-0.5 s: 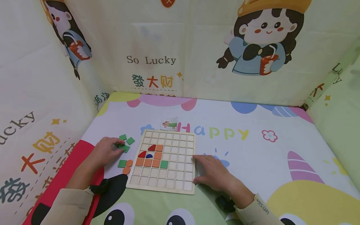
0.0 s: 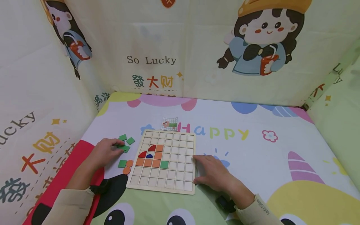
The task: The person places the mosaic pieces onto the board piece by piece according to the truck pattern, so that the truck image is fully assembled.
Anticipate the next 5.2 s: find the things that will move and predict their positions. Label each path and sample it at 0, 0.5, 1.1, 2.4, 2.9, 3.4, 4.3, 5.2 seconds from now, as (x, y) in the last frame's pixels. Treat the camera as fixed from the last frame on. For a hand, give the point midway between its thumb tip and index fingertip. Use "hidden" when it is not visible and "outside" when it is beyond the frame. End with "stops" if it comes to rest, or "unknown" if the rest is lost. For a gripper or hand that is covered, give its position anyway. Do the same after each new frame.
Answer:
green square mosaic tile: (121, 147) (121, 147) (121, 147) (129, 146) (142, 150) (156, 155) (168, 163) (174, 165)
left hand: (122, 151) (124, 151) (124, 151) (129, 149) (142, 152) (157, 157) (170, 165) (177, 168)

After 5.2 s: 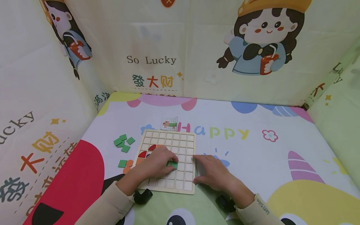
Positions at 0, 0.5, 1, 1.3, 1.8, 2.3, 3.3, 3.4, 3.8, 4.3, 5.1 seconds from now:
left hand: (177, 168) (175, 168) (174, 168) (174, 168) (174, 168) (164, 156) (135, 144) (134, 142) (132, 140) (130, 142) (130, 143)

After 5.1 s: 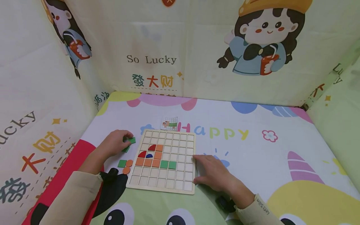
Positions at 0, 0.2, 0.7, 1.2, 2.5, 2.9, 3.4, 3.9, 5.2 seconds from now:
green square mosaic tile: (132, 141) (133, 140) (133, 141) (140, 140) (166, 161) (172, 163) (179, 165) stops
left hand: (130, 142) (131, 142) (131, 142) (139, 143) (166, 164) (173, 166) (180, 168) stops

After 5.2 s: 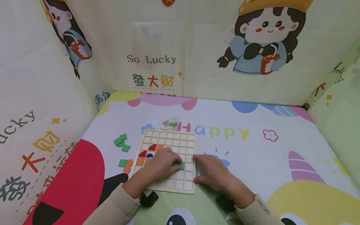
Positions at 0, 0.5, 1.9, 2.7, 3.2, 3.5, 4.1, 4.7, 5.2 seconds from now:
green square mosaic tile: (126, 148) (126, 148) (126, 148) (125, 148) (127, 150) (127, 150) (128, 150) (140, 151) (156, 157)
left hand: (181, 168) (181, 167) (136, 150) (126, 153) (127, 153) (126, 153) (127, 154) (138, 154) (155, 160)

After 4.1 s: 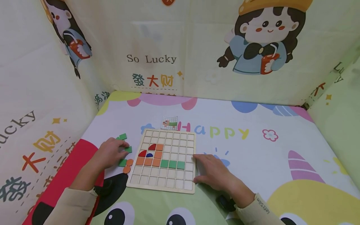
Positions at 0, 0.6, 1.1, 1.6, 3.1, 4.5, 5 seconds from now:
green square mosaic tile: (128, 149) (140, 150) (156, 157) (168, 162) (187, 167) stops
left hand: (127, 154) (138, 154) (155, 160) (167, 164) (188, 169) stops

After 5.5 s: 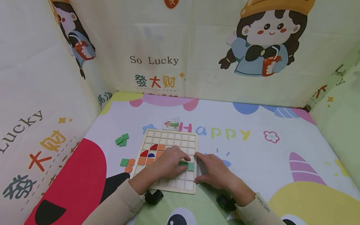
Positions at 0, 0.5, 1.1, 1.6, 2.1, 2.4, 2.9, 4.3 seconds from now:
left hand: (189, 166) (176, 155) (157, 145) (136, 140) (127, 142) (123, 144) (116, 143) (115, 143)

